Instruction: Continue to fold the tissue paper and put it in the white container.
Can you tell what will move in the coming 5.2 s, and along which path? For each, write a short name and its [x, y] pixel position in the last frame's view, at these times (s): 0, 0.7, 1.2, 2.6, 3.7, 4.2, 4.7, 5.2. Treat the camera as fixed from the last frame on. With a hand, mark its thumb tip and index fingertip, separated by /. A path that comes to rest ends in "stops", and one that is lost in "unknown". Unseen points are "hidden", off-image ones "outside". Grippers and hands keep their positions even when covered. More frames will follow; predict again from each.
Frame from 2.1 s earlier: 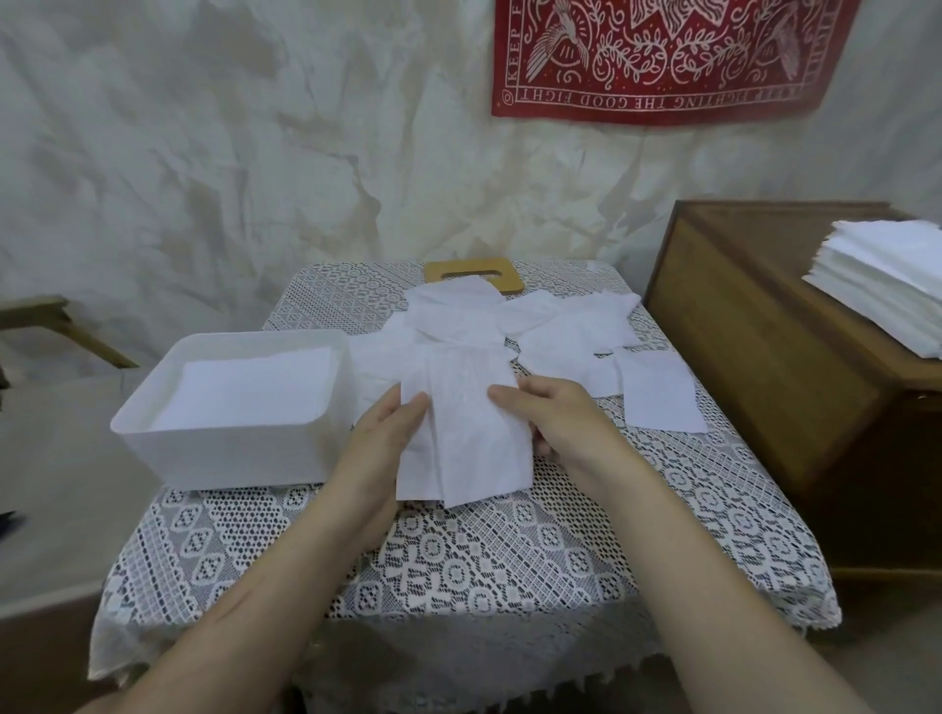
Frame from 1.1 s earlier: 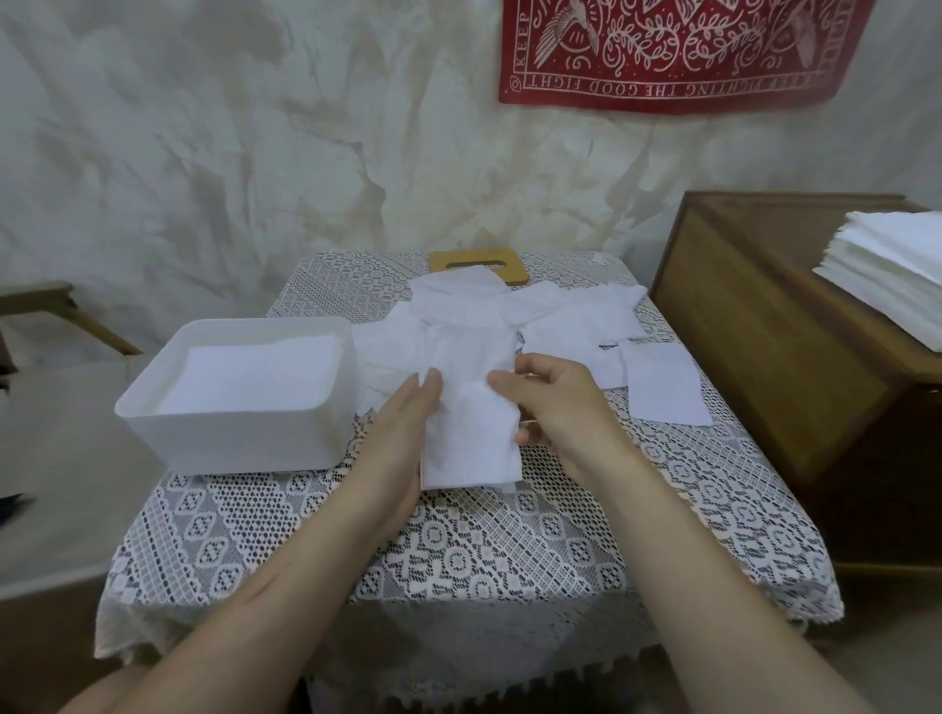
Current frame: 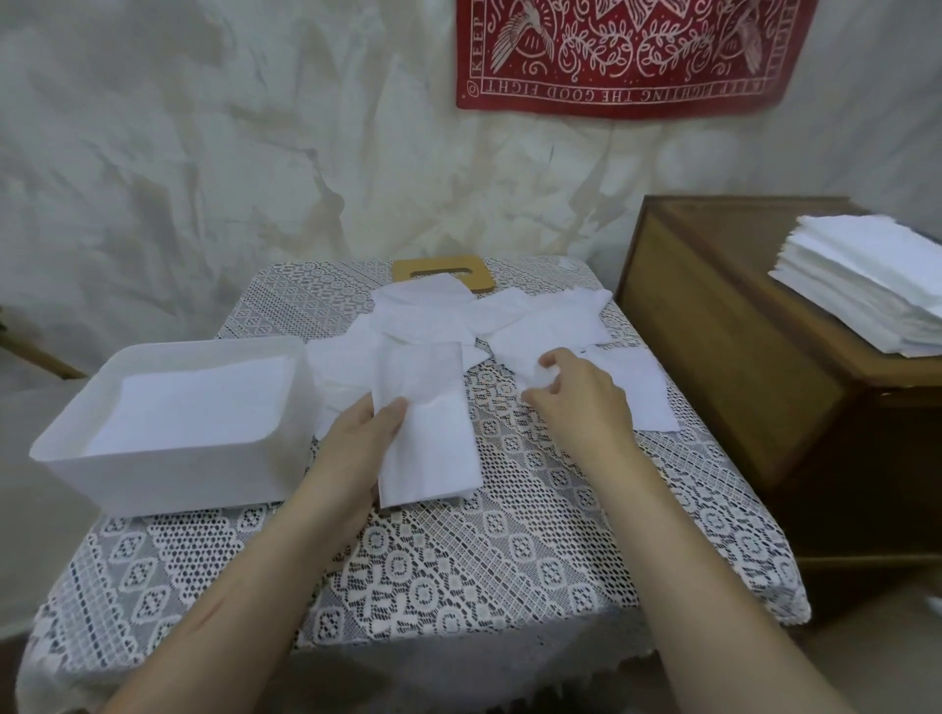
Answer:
stack of white tissues: [425, 423] [411, 429] [401, 426] [405, 427] [428, 434] [434, 433] [428, 432] [432, 419]
white tissue: [527, 353] [480, 405] [479, 420] [487, 375] [434, 416] [436, 427] hidden hidden
left hand: [400, 398]/[413, 394] [388, 404]/[402, 398] [380, 401]/[393, 395] [385, 399]/[404, 391] [375, 377]/[416, 377] [384, 375]/[431, 381] [415, 416]/[423, 396] [415, 399]/[429, 394]
right hand: [525, 387]/[540, 362] [501, 423]/[495, 424] [489, 415]/[504, 410] [500, 353]/[493, 346] [449, 398]/[458, 406] [447, 400]/[458, 404] [456, 401]/[465, 396] [505, 396]/[502, 405]

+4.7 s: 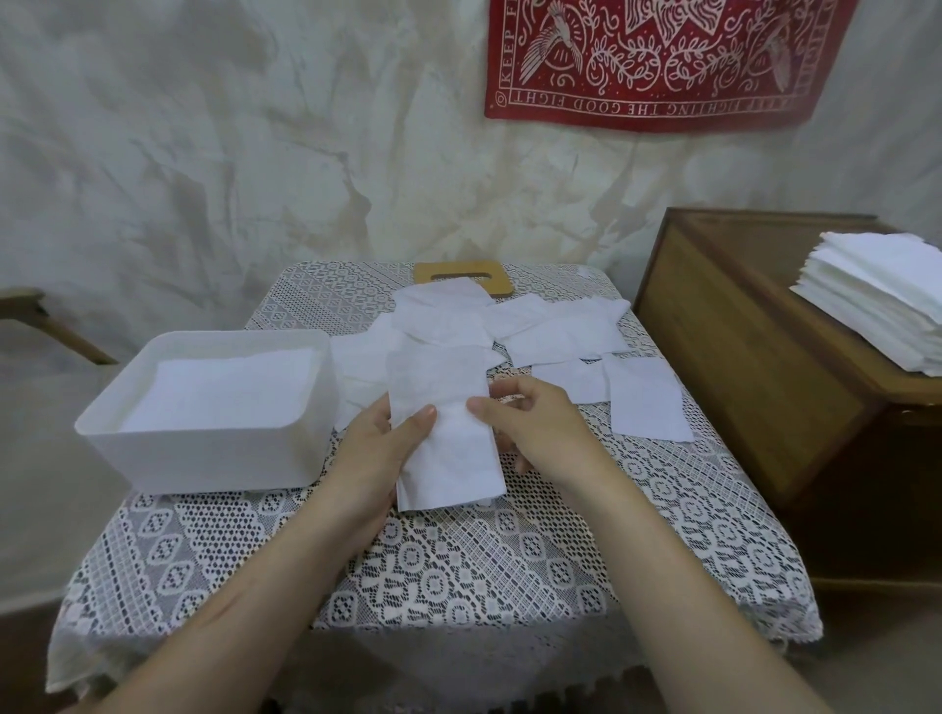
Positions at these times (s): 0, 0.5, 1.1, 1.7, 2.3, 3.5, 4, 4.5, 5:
stack of white tissues: [445, 428] [449, 417] [453, 419] [439, 417] [436, 424] [422, 427] [447, 427] stops
white tissue: [646, 397] [646, 397] [652, 375] [574, 412] [535, 431] [467, 423] [446, 423] hidden hidden
left hand: [433, 412]/[441, 394] [434, 396]/[446, 392] [437, 395]/[452, 390] [420, 395]/[436, 390] [416, 402]/[431, 395] [413, 388]/[431, 376] [417, 388]/[434, 383] [417, 399]/[430, 387] [432, 409]/[438, 390]
right hand: [474, 399]/[482, 396] [521, 397]/[517, 406] [608, 395]/[622, 387] [559, 383]/[557, 394] [544, 401]/[572, 393] [502, 398]/[498, 414] [476, 396]/[472, 407] [481, 392]/[487, 391] [521, 390]/[517, 401]

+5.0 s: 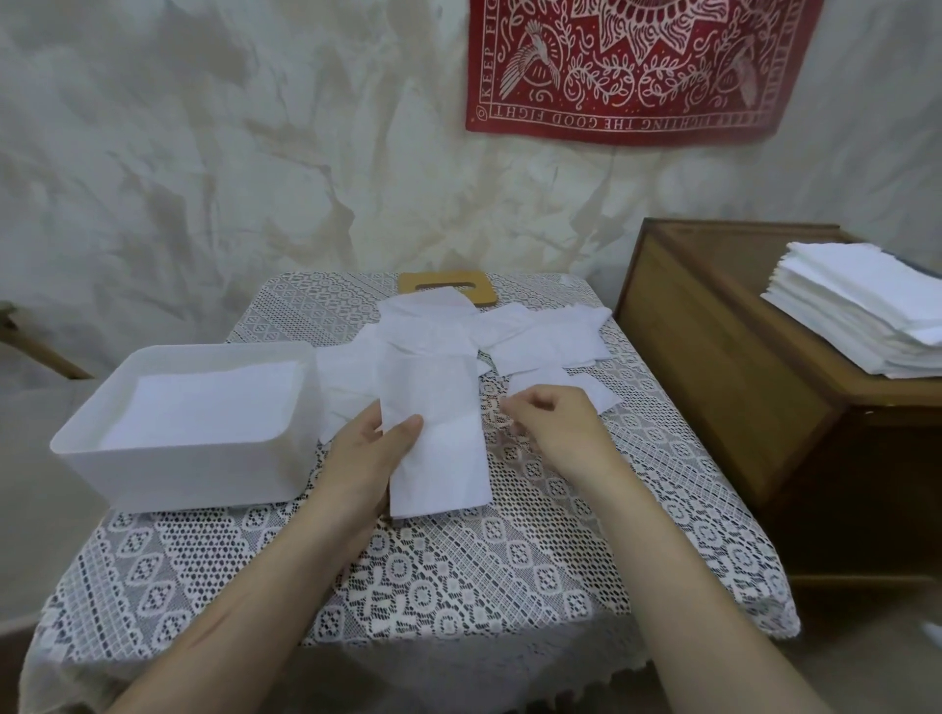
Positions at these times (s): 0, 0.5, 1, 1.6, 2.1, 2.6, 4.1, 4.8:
white tissue: [571, 387] [547, 387] [496, 431] [497, 434] [503, 445] [514, 436] [486, 392] [432, 427]
left hand: [417, 419]/[423, 400] [413, 419]/[421, 404] [400, 417]/[407, 402] [402, 416]/[411, 402] [405, 418]/[414, 406] [407, 417]/[416, 404] [405, 407]/[422, 395] [400, 392]/[427, 392]
right hand: [506, 398]/[502, 410] [558, 398]/[549, 403] [515, 418]/[503, 422] [510, 410]/[509, 406] [506, 408]/[509, 402] [523, 394]/[526, 399] [506, 363]/[496, 359] [456, 397]/[448, 397]

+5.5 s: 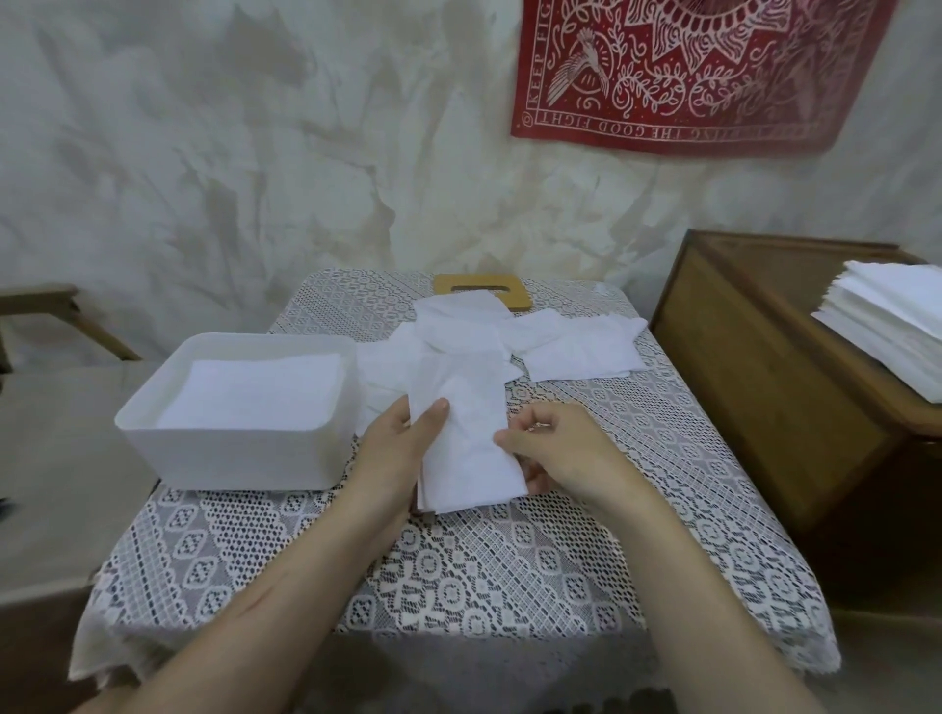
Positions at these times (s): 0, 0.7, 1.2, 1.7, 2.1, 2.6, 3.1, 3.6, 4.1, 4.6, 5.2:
stack of white tissues: [465, 431] [471, 410] [471, 411] [468, 407] [456, 407] [452, 425] [442, 424] [448, 430] [457, 427] [458, 431] [456, 422]
white tissue: [581, 353] [581, 353] [563, 347] [554, 344] [533, 360] [526, 400] [526, 414] [525, 416] [540, 368] [544, 406] [563, 353]
white tissue: hidden hidden hidden hidden hidden hidden [548, 466] [548, 469] [543, 450] [593, 495] [592, 530]
white tissue: [533, 328] [533, 328] [533, 328] [524, 323] [512, 350] hidden hidden hidden hidden [519, 496] [502, 517]
left hand: [443, 403]/[451, 397] [458, 397]/[461, 386] [455, 392]/[464, 386] [450, 385]/[461, 376] [436, 382]/[449, 372] [434, 398]/[443, 391] [423, 401]/[435, 390] [429, 406]/[441, 397] [431, 399]/[450, 394] [434, 399]/[453, 395] [429, 394]/[445, 379]
right hand: [495, 435]/[509, 440] [542, 367]/[539, 369] [561, 343]/[560, 337] [574, 326]/[567, 326] [541, 351]/[538, 354] [525, 409]/[517, 392] [519, 374]/[512, 375] [541, 402]/[525, 385] [557, 369]/[552, 396] [559, 388]/[557, 399] [585, 354]/[574, 345]

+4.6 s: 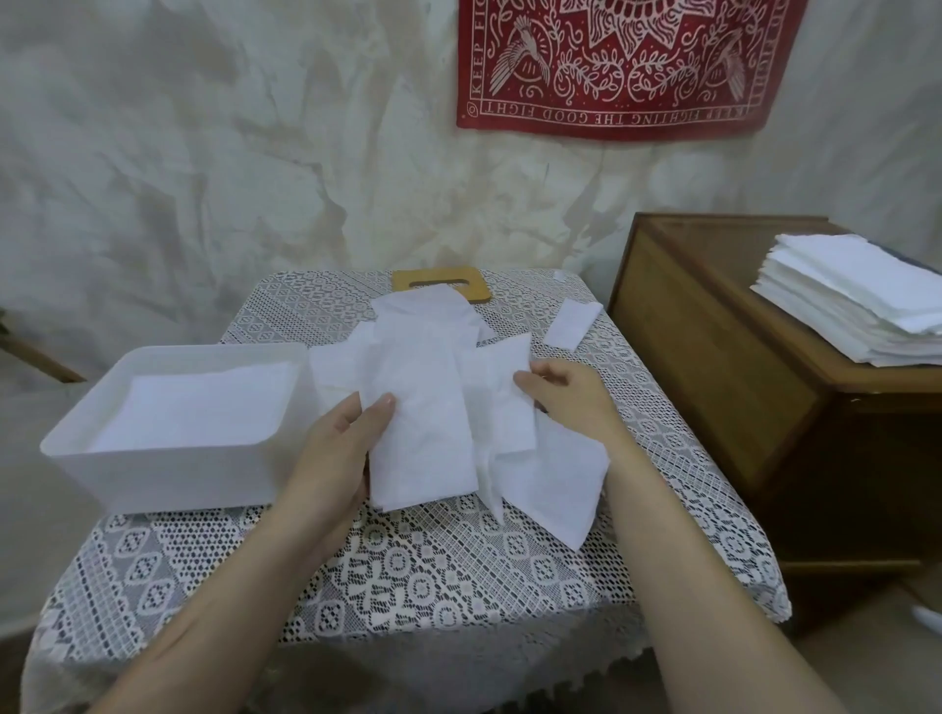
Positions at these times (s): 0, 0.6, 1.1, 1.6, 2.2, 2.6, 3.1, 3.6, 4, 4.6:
stack of white tissues: [418, 427] [415, 418] [412, 415] [421, 432] [434, 434] [438, 431] [433, 425] [436, 400] [430, 391] [411, 427]
white tissue: [497, 395] [511, 342] [501, 396] [449, 421] [440, 422] [438, 425] hidden hidden hidden hidden
white tissue: [556, 478] [558, 514] stops
white tissue: [489, 486] [472, 503] stops
white tissue: [573, 324] [573, 324] [573, 324] [573, 324] [573, 324] [573, 324] [573, 324] [573, 324] [569, 316] [471, 383]
left hand: [391, 397]/[411, 392] [386, 392]/[402, 376] [385, 391]/[401, 371] [404, 393]/[426, 379] [394, 384]/[429, 383] [414, 403]/[431, 385] [413, 403]/[423, 388] [413, 386]/[422, 376] [404, 378]/[417, 364] [383, 417]/[397, 404]
right hand: [518, 376]/[518, 387] [539, 341]/[528, 333] [513, 370]/[505, 373] [470, 384]/[461, 387] [457, 389]/[449, 389] [455, 391]/[450, 389] [454, 401]/[455, 410] [546, 342]/[540, 347] [573, 338]/[568, 340] [490, 397]/[481, 402]

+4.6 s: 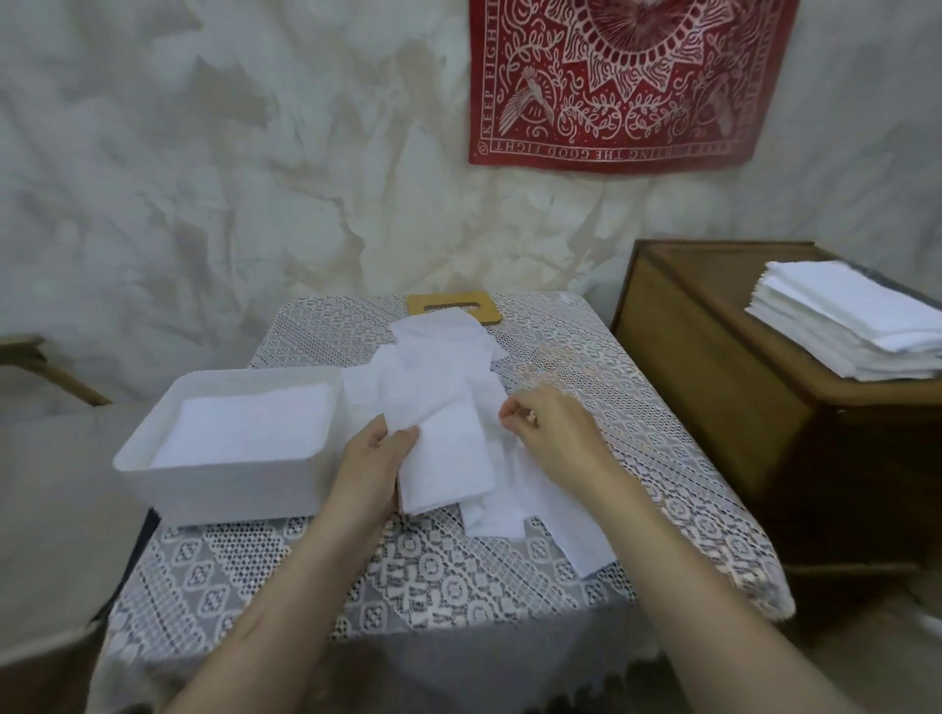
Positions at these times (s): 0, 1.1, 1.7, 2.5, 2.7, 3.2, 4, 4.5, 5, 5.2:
stack of white tissues: [437, 442] [429, 445] [433, 444] [436, 443] [437, 444] [446, 445] stops
white tissue: [493, 400] [508, 420] [518, 414] [533, 437] [538, 446] [540, 399] [468, 439] [463, 437] hidden hidden
left hand: [412, 433]/[424, 421] [407, 436]/[418, 423] [415, 430]/[422, 418] [416, 434]/[427, 422] [417, 436]/[428, 421] [421, 431]/[437, 421] [427, 414]/[449, 410] [422, 420]/[439, 418] [443, 428]/[443, 417] [445, 441]/[438, 420]
right hand: [508, 413]/[500, 418] [522, 418]/[519, 426] [530, 414]/[547, 429] [534, 416]/[539, 419] [525, 420]/[533, 433] [543, 370]/[539, 372] [480, 408]/[468, 410] [482, 424]/[487, 438] [476, 429]/[481, 445] [475, 428]/[479, 444]

